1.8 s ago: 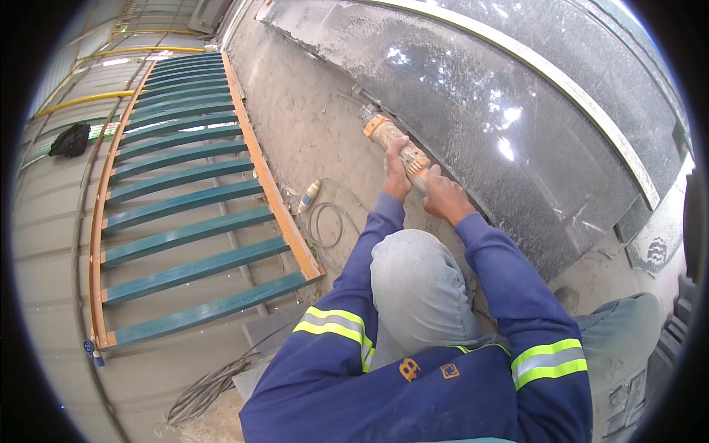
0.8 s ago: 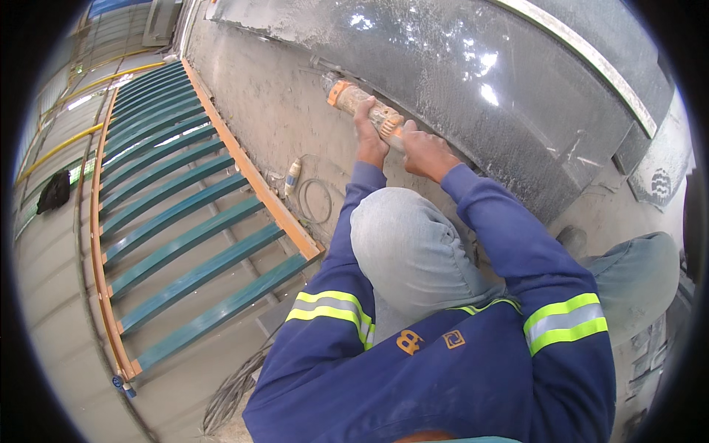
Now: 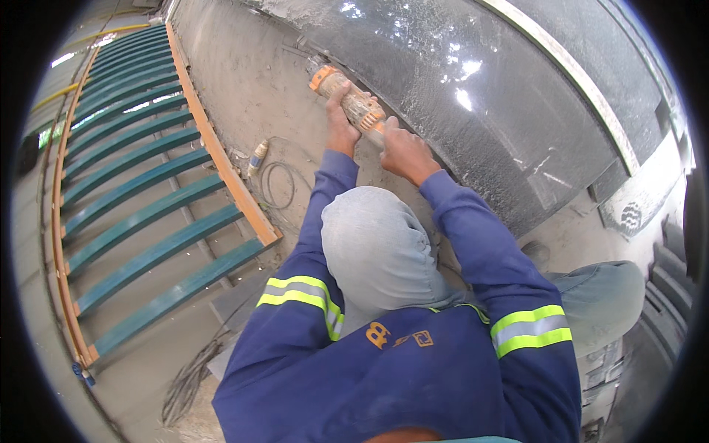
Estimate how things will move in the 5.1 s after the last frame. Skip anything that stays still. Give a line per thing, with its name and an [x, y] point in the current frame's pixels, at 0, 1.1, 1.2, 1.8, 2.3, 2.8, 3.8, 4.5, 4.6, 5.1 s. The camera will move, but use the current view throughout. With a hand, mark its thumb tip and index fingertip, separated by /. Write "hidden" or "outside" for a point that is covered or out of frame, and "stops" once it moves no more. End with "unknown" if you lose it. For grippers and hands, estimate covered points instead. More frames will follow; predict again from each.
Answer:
orange and grey angle grinder: [348, 99] [350, 102] [350, 102] [358, 104] [364, 109] [355, 102] [352, 100] [364, 118] [358, 109] [358, 111]
left hand: [347, 84]/[355, 87] [350, 86]/[357, 90] [351, 88]/[359, 91] [359, 90]/[365, 94] [367, 99]/[374, 101] [355, 92]/[363, 94] [353, 86]/[362, 90] [364, 101]/[372, 104] [358, 93]/[365, 96] [359, 96]/[368, 99]
right hand: [390, 150]/[395, 134] [388, 151]/[395, 133] [389, 153]/[397, 135] [398, 157]/[406, 138] [404, 164]/[414, 145] [395, 152]/[402, 133] [394, 150]/[400, 133] [405, 172]/[412, 154] [398, 161]/[405, 144] [401, 165]/[406, 147]

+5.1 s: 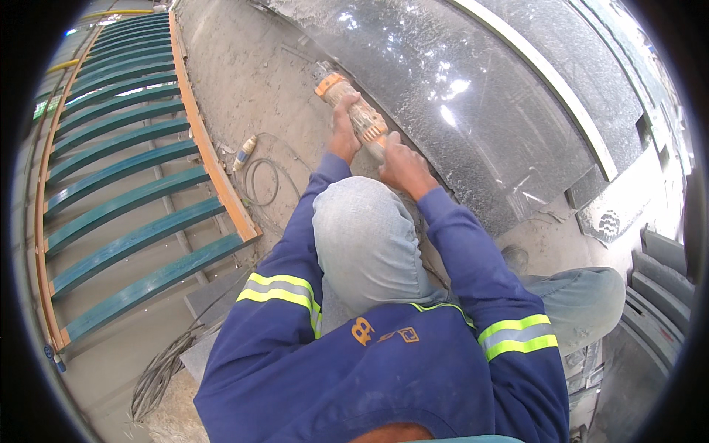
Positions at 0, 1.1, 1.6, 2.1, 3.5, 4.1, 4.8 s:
orange and grey angle grinder: [353, 110] [360, 119] [347, 99] [363, 120] [351, 105] [363, 120] [363, 117]
left hand: [356, 95]/[363, 99] [362, 104]/[369, 109] [348, 84]/[354, 88] [365, 107]/[370, 110] [352, 88]/[356, 91] [366, 104]/[369, 108] [365, 100]/[369, 103]
right hand: [389, 164]/[395, 148] [395, 176]/[402, 160] [381, 147]/[386, 132] [396, 178]/[404, 162] [383, 154]/[389, 136] [400, 175]/[406, 159] [396, 170]/[404, 152]

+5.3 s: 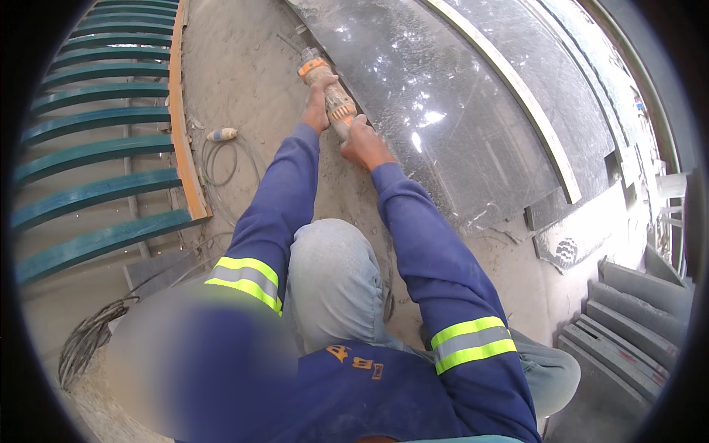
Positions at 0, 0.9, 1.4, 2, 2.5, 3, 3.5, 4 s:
orange and grey angle grinder: [329, 94] [334, 101] [335, 106] [341, 119] [335, 102] [335, 103] [339, 108] [334, 100]
left hand: [334, 77]/[337, 83] [340, 86]/[343, 92] [341, 91]/[343, 97] [348, 101]/[350, 105] [341, 84]/[343, 90] [342, 87]/[343, 91] [348, 93]/[349, 98] [340, 83]/[343, 88]
right hand: [350, 143]/[361, 129] [355, 156]/[366, 142] [357, 163]/[368, 147] [365, 175]/[376, 160] [355, 157]/[368, 141] [355, 158]/[368, 143] [361, 168]/[374, 151] [355, 152]/[368, 136]

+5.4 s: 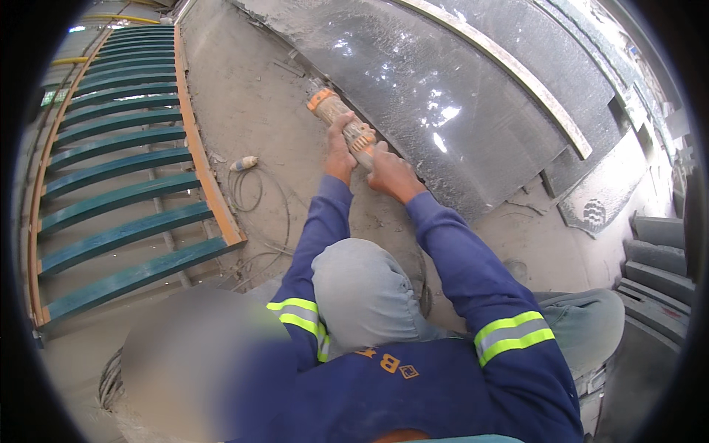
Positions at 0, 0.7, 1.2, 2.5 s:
orange and grey angle grinder: [345, 124] [335, 112] [345, 128] [350, 133]
left hand: [349, 114]/[353, 116] [340, 101]/[344, 104] [350, 117]/[356, 120] [355, 124]/[361, 127]
right hand: [375, 173]/[383, 156] [366, 157]/[372, 140] [378, 177]/[384, 162] [385, 187]/[389, 171]

